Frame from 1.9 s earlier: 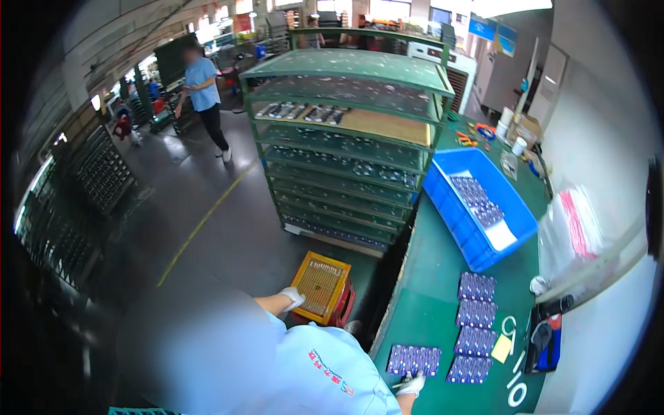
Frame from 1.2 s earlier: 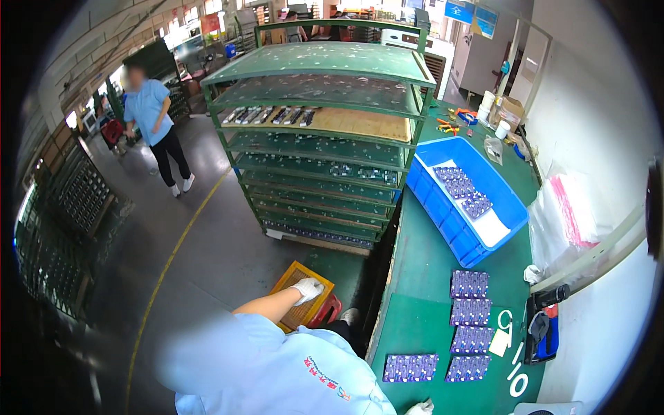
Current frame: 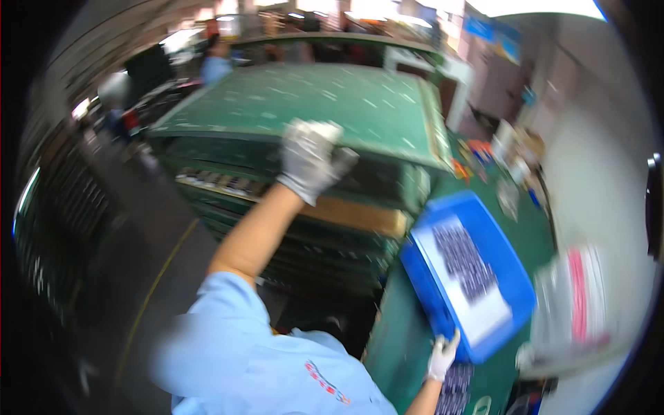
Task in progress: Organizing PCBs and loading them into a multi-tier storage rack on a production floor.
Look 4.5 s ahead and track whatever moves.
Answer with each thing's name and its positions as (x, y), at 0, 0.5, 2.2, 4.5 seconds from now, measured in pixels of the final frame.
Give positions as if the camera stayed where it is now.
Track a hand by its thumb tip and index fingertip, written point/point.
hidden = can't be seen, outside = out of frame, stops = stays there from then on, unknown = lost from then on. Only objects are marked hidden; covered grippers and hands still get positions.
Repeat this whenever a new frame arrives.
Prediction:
blue plastic bin with PCBs: (467, 275) (469, 266) (443, 266) (443, 266)
green hinged shelf with tan underside: (306, 104) (308, 132) (369, 37) (274, 81)
left hand: (361, 154)/(337, 135) (318, 168)/(309, 140) outside (159, 205)/(163, 209)
right hand: (440, 339)/(457, 329) (449, 298)/(455, 302) (443, 214)/(449, 211) (483, 97)/(487, 91)

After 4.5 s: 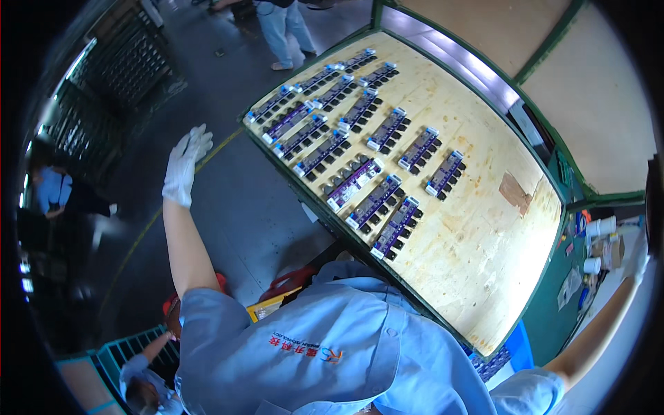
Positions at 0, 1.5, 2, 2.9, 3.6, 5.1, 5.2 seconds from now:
wooden board with purple PCBs: (431, 176) (436, 175) (429, 182) (429, 183) (431, 177) (427, 193) (427, 195)
green multi-tier storage rack: (399, 228) (421, 197) (407, 213) (405, 214) (391, 221) (379, 263) (379, 263)
left hand: (203, 124)/(212, 124) (244, 82)/(261, 103) (244, 76)/(259, 97) (237, 67)/(251, 89) (251, 68)/(262, 89) (278, 174)/(313, 181) (291, 194)/(319, 184)
right hand: (640, 269)/(644, 261) (515, 302)/(510, 309) (516, 295)/(510, 299) (516, 287)/(507, 295) (518, 289)/(511, 292) (475, 319)/(488, 312) (477, 319)/(491, 311)

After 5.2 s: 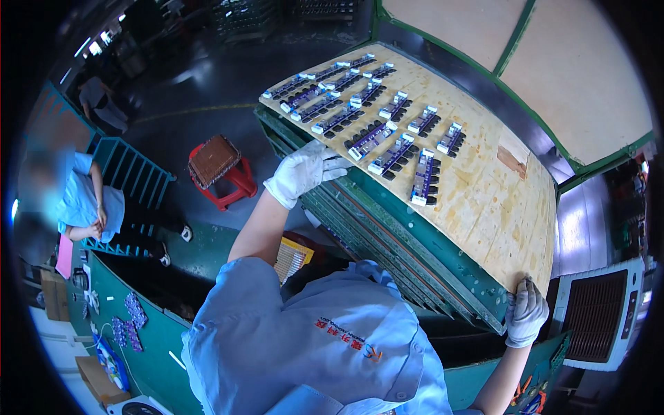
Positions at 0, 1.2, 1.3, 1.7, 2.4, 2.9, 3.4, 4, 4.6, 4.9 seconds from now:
wooden board with purple PCBs: (444, 147) (442, 167) (450, 155) (471, 160) (480, 219) (477, 228) (471, 225) (455, 211) (454, 222) (461, 213)
left hand: (314, 145)/(341, 144) (322, 159)/(330, 158) (310, 147)/(316, 153) (338, 108)/(353, 106) (391, 96)/(410, 104) (402, 122)/(422, 135) (387, 129)/(411, 139) (369, 115)/(390, 135) (363, 128)/(368, 150) (358, 128)/(363, 155)
right hand: (511, 293)/(524, 281) (540, 278)/(530, 284) (540, 278)/(530, 281) (527, 327)/(511, 328) outside/(312, 409) (346, 406)/(334, 399) (389, 399)/(376, 396) (377, 404)/(353, 400) (359, 408)/outside (361, 396)/outside

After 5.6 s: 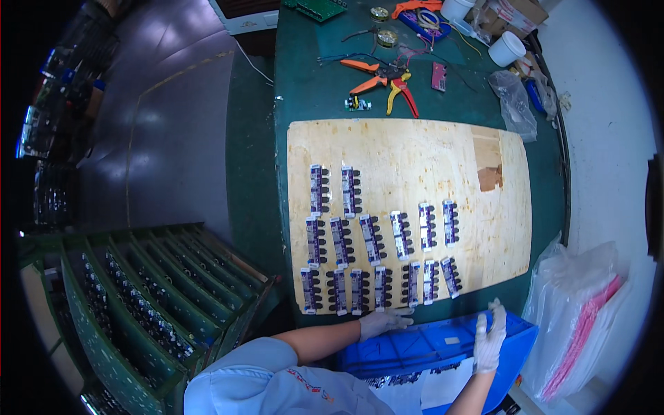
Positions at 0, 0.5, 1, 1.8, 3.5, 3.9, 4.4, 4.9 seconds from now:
green hinged shelf with tan underside: (104, 337) (104, 337) (104, 337) outside hidden hidden hidden hidden
left hand: (402, 324)/(410, 315) (395, 321)/(402, 307) (322, 391)/(329, 375) unknown
right hand: (483, 314)/(494, 303) outside/(436, 407) outside/(371, 406) outside outside outside outside/(385, 406) outside

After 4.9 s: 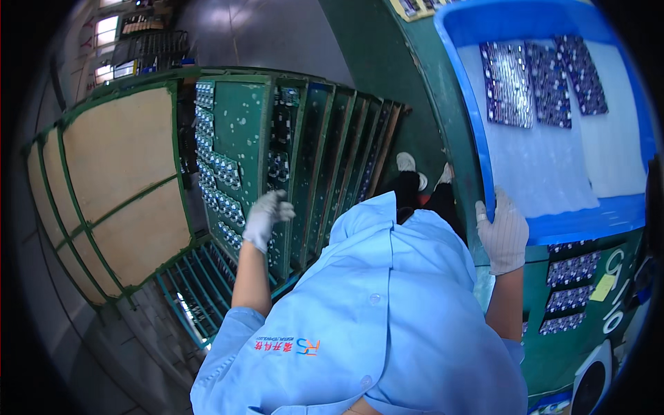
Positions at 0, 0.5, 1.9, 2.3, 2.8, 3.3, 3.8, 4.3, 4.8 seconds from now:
left hand: (274, 192)/(283, 195) (308, 235)/(312, 237) (312, 255)/(318, 260) (327, 238)/(329, 243) (400, 95)/(406, 77) (487, 103)/(492, 102) (502, 110)/(499, 108) (454, 129)/(460, 126) (347, 166)/(351, 159)
right hand: (483, 204)/(498, 189) (477, 212)/(492, 191) (477, 231)/(487, 212) (483, 229)/(493, 213) (488, 181)/(493, 186) (519, 172)/(520, 174) (502, 178)/(505, 177) (498, 191)/(504, 191) (473, 144)/(482, 130)

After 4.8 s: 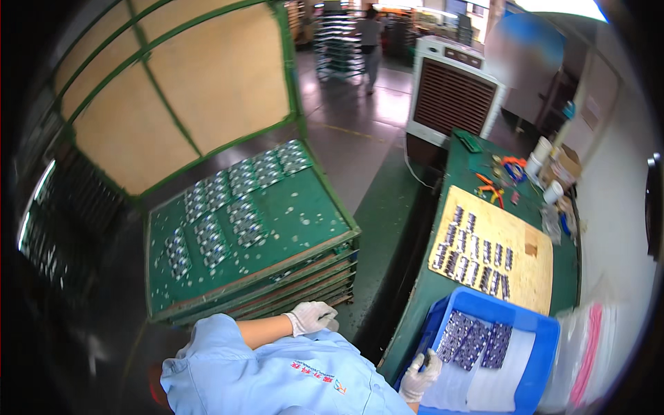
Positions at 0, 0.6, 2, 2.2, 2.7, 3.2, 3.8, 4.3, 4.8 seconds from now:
left hand: (333, 317)/(335, 314) (277, 291)/(277, 286) (214, 287)/(215, 291) (212, 282)/(212, 286) (214, 280)/(213, 284) (216, 273)/(216, 278) (220, 270)/(219, 274) (218, 271)/(217, 276) (219, 276)/(220, 279)
right hand: (421, 356)/(429, 352) (342, 278)/(345, 274) (326, 220)/(332, 217) (323, 224)/(326, 219) (325, 211)/(329, 208) (326, 199)/(333, 197) (324, 192)/(331, 190) (307, 201)/(312, 197) (308, 207)/(311, 202)

